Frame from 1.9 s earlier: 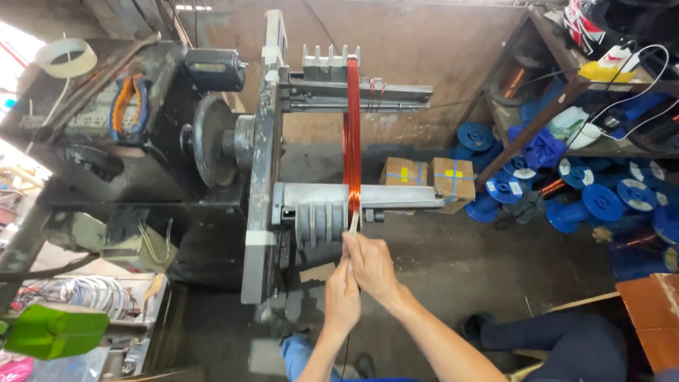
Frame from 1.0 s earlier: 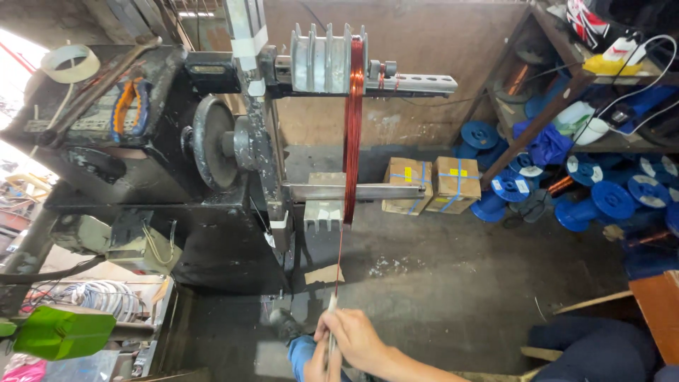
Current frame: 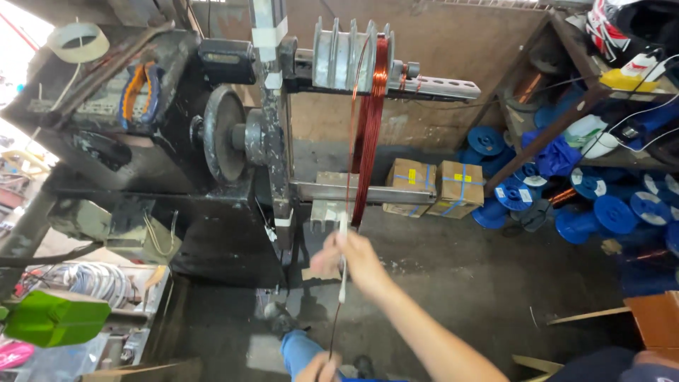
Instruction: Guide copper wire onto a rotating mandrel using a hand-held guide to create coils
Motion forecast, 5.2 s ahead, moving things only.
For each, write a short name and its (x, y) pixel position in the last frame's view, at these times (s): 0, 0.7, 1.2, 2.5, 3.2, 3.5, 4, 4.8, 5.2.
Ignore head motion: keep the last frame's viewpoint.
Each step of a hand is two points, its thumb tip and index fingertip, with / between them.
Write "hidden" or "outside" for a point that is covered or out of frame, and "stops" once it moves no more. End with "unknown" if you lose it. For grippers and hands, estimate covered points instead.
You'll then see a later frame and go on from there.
white wire guide tube: (343, 255) (335, 299) (339, 286) (338, 295) (336, 280) (338, 278) (338, 270) (341, 279) (339, 282)
copper wire strand: (350, 170) (344, 233) (347, 240) (344, 254) (341, 247) (345, 238) (344, 233) (350, 238) (347, 253)
left hand: (330, 358)/(340, 356) (337, 317)/(344, 325) (337, 309)/(341, 295) (339, 320)/(346, 328) (335, 304)/(342, 295) (337, 304)/(341, 291) (336, 298)/(345, 290) (341, 302)/(349, 296) (337, 309)/(346, 304)
right hand: (338, 232)/(326, 251) (329, 296)/(327, 313) (333, 285)/(327, 304) (333, 298)/(331, 318) (332, 283)/(331, 302) (334, 281)/(331, 298) (333, 274)/(329, 291) (335, 282)/(333, 299) (332, 287)/(330, 304)

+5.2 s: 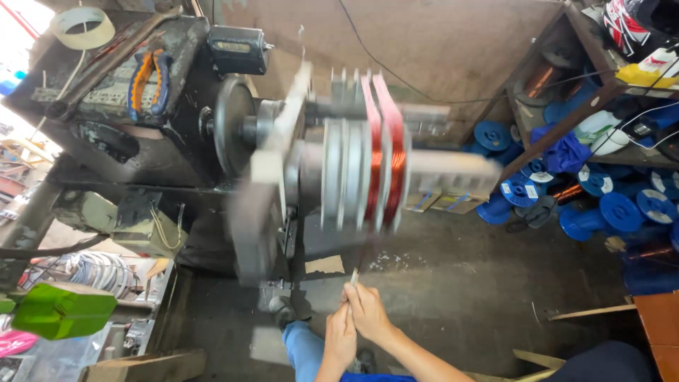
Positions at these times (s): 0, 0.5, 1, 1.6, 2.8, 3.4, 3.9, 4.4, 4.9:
white wire guide tube: (353, 281) (351, 282) (350, 292) (353, 289) (354, 277) (354, 268) (354, 276) (355, 276) (357, 268)
copper wire strand: (362, 253) (359, 251) (354, 263) (360, 257) (367, 218) stops
left hand: (351, 308)/(359, 304) (351, 306)/(357, 296) (349, 314)/(356, 306) (354, 311)/(359, 299) (352, 303)/(359, 291) (352, 297)/(361, 287) (353, 303)/(358, 289) (353, 304)/(358, 288) (354, 299)/(363, 286)

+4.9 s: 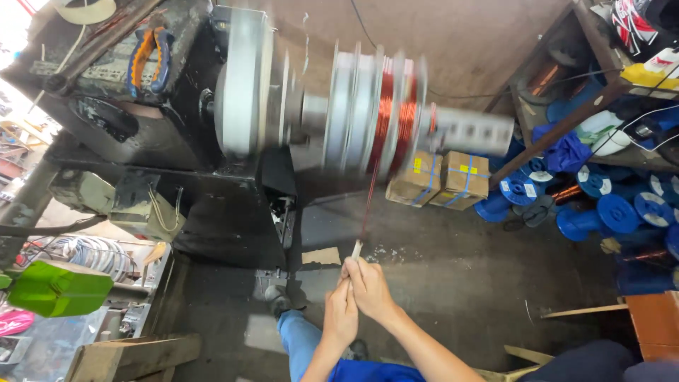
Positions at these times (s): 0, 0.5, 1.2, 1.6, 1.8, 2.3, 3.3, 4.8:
white wire guide tube: (355, 255) (354, 260) (354, 251) (355, 255) (356, 249) (351, 260) (349, 276) (347, 281)
copper wire strand: (368, 207) (366, 220) (362, 219) (369, 207) (365, 217) (366, 205) (357, 246) (362, 245)
left hand: (352, 284)/(361, 273) (351, 288)/(360, 277) (351, 280)/(361, 273) (350, 285)/(359, 277) (353, 278)/(364, 280) (348, 287)/(355, 275) (349, 300)/(356, 302) (346, 301)/(350, 287)
right hand: (349, 261)/(345, 277) (348, 264)/(345, 284) (349, 256)/(344, 276) (349, 261)/(345, 279) (352, 253)/(347, 274) (347, 266)/(344, 283) (344, 278)/(343, 295) (341, 283)/(339, 295)

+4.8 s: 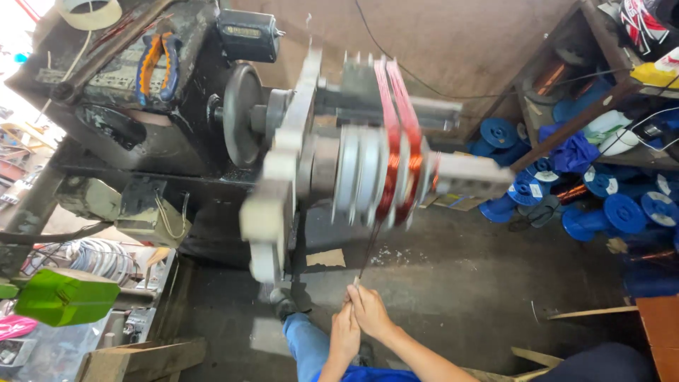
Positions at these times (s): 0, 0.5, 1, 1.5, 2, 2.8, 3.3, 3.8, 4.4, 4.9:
white wire guide tube: (355, 285) (354, 280) (356, 253) (356, 267) (354, 281) (355, 265) stops
copper wire strand: (369, 249) (361, 252) (362, 227) (366, 210) (366, 232) (364, 229) (370, 216) (372, 203) (371, 204) (368, 230)
left hand: (354, 306)/(357, 292) (355, 300)/(360, 292) (354, 278)/(361, 268) (354, 292)/(356, 277) (353, 304)/(355, 287) (354, 288)/(359, 275) (356, 288)/(363, 277) (355, 287)/(361, 276) (355, 289)/(362, 275) (355, 294)/(363, 284)
right hand: (350, 288)/(347, 300) (350, 281)/(350, 297) (351, 258)/(347, 275) (352, 272)/(348, 289) (349, 285)/(347, 298) (351, 269)/(348, 284) (352, 268)/(349, 282) (353, 268)/(349, 283) stops

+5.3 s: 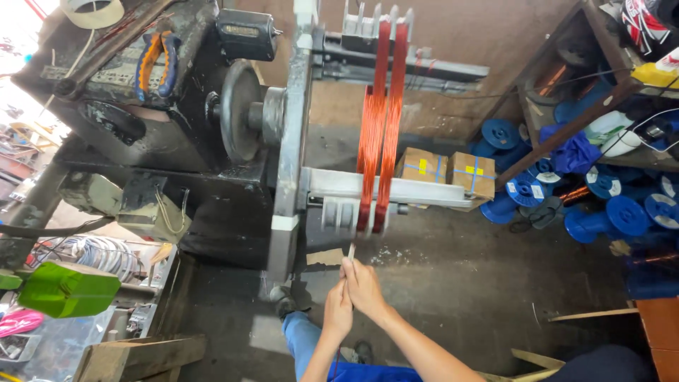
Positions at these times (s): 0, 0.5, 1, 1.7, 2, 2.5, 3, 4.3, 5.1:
copper wire strand: (355, 237) (359, 224) (370, 204) (371, 208) (358, 239) (367, 221) (369, 233) (358, 237) (362, 227)
left hand: (349, 282)/(357, 288) (349, 281)/(359, 274) (351, 287)/(360, 278) (352, 287)/(361, 287) (351, 287)/(356, 296) (354, 285)/(362, 279) stops

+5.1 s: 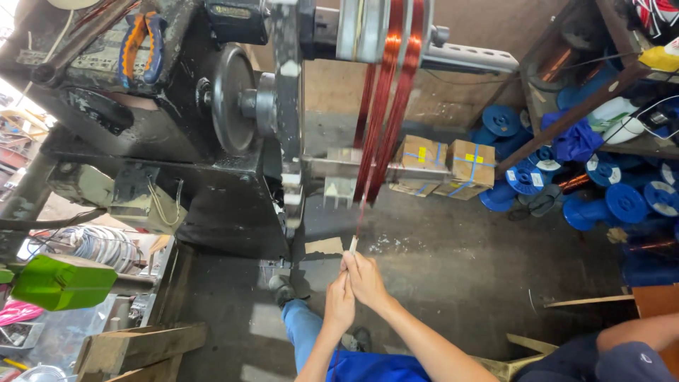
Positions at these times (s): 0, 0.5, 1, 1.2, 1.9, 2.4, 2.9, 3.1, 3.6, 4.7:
white wire guide tube: (352, 249) (353, 260) (361, 241) (362, 236) (379, 209) (318, 175) (342, 260) (347, 257) (341, 277) (342, 246)
copper wire strand: (360, 218) (366, 225) (367, 211) (367, 207) (351, 326) (311, 275) (347, 172) (350, 206) (350, 209) (350, 221)
left hand: (349, 275)/(359, 274) (349, 282)/(359, 279) (357, 261)/(367, 258) (359, 260)/(366, 251) (333, 369)/(340, 370) (311, 350)/(313, 373) (339, 288)/(347, 283) (341, 281)/(350, 277) (339, 294)/(342, 313) (335, 275)/(352, 276)
right hand: (347, 254)/(345, 271) (347, 263)/(345, 277) (355, 246)/(354, 254) (356, 243)/(355, 250) (386, 163)/(339, 199) (309, 147)/(298, 168) (335, 250)/(330, 264) (341, 252)/(333, 263) (334, 275)/(325, 274) (335, 249)/(326, 261)

